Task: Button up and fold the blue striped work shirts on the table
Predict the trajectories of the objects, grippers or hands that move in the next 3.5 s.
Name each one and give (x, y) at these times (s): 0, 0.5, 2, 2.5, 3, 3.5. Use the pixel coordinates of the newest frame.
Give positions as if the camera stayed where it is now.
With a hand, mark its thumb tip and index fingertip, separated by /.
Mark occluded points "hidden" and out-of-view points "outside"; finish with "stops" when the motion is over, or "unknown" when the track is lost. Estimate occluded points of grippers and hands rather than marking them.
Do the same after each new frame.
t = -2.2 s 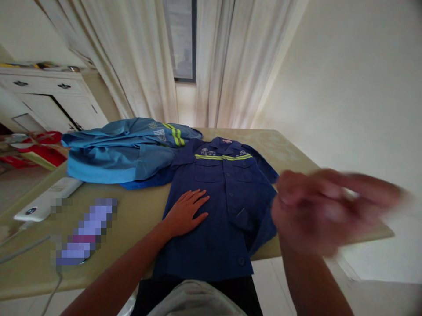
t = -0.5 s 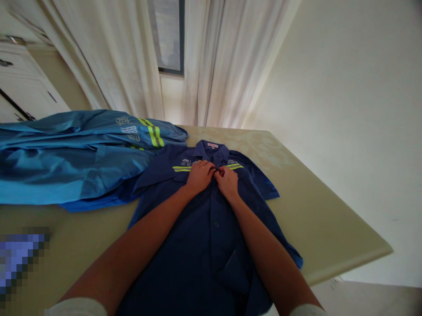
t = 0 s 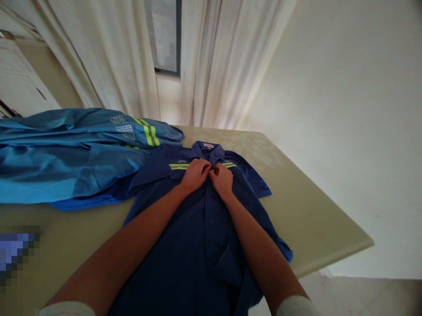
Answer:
left hand: (209, 167)/(211, 168) (206, 167)/(209, 169) (204, 178)/(207, 180) (205, 177)/(208, 180) (203, 178)/(212, 179) (206, 179)/(208, 179)
right hand: (213, 170)/(213, 173) (211, 171)/(211, 172) (209, 182)/(209, 181) (207, 182)/(209, 181) (211, 181)/(212, 183) (212, 182)/(212, 183)

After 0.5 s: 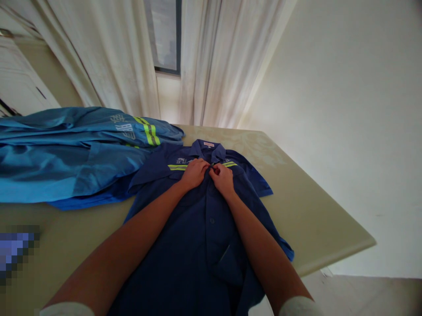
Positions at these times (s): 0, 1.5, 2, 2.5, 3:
navy work shirt with yellow stripes: (206, 205) (203, 196) stops
left hand: (206, 166)/(210, 168) (205, 177)/(207, 179) (205, 176)/(208, 179) (203, 177)/(212, 178) (206, 178)/(208, 178)
right hand: (211, 169)/(211, 171) (209, 181)/(209, 180) (208, 181)/(209, 180) (211, 180)/(212, 182) (212, 181)/(212, 182)

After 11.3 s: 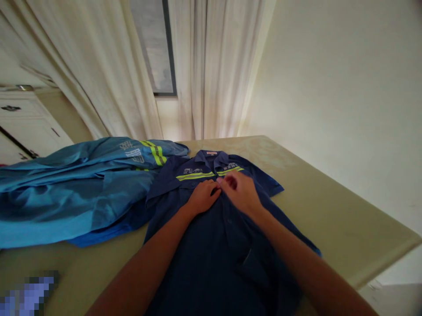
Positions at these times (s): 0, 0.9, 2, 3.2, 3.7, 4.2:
navy work shirt with yellow stripes: (220, 215) (219, 212) (220, 210) (220, 210) (215, 195) (218, 201)
left hand: (219, 191)/(220, 193) (217, 194)/(219, 195) (220, 189)/(218, 194) (216, 192)/(219, 193) (210, 174)/(211, 174) (217, 198)/(220, 200)

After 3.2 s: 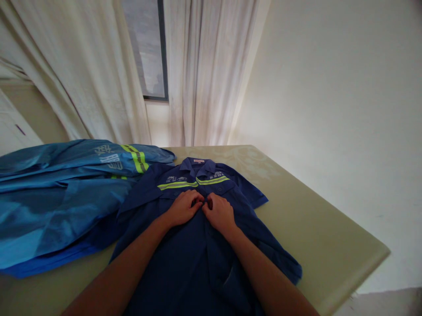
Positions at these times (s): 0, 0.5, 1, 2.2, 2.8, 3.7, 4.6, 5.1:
navy work shirt with yellow stripes: (203, 222) (198, 205) (200, 213) (203, 216) (204, 218) (201, 208) (203, 206) (204, 205)
left hand: (200, 203)/(203, 204) (194, 183)/(196, 182) (200, 210)/(203, 212) (202, 220)/(209, 220) (205, 222)/(209, 216) (217, 213)/(211, 223) (214, 214)/(214, 221) (214, 213)/(214, 218)
right hand: (207, 204)/(208, 203) (198, 217)/(206, 212) (209, 224)/(209, 225) (213, 212)/(213, 213) (215, 247)/(221, 220) (220, 219)/(221, 221) (219, 216)/(218, 215) (220, 214)/(220, 213)

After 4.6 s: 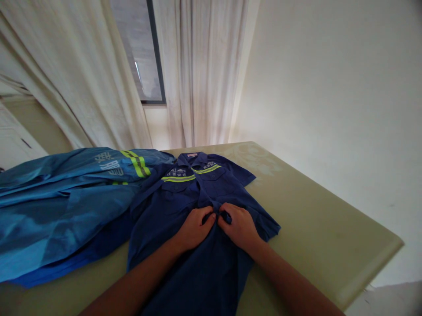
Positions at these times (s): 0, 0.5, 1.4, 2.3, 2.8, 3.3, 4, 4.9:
navy work shirt with yellow stripes: (204, 206) (205, 205) (205, 205) (205, 211) (212, 231) (218, 271) (203, 240) (205, 232)
left hand: (216, 214)/(216, 221) (215, 213)/(216, 218) (213, 210)/(213, 215) (218, 218)/(223, 217) outside/(198, 290) unknown
right hand: (221, 216)/(220, 215) (222, 214)/(222, 213) (221, 217)/(218, 216) (226, 201)/(225, 203) (244, 269)/(244, 241) outside (192, 214)/(192, 198) (249, 177)/(249, 175)

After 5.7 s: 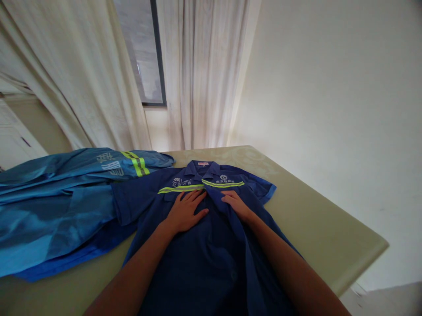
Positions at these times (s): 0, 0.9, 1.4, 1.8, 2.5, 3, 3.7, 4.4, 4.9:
left hand: (207, 209)/(207, 193) (206, 209)/(209, 208) (206, 209)/(208, 210) (203, 208)/(205, 209) (205, 207)/(207, 206) (205, 203)/(206, 202) (206, 201)/(207, 203) (208, 200)/(208, 204) (204, 207)/(210, 204)
right hand: (218, 197)/(221, 204) (212, 206)/(213, 206) (211, 209)/(210, 209) (209, 204)/(209, 211) (210, 208)/(208, 207) (210, 208)/(208, 206) (210, 206)/(208, 206) (212, 203)/(210, 204) (212, 207)/(210, 206)

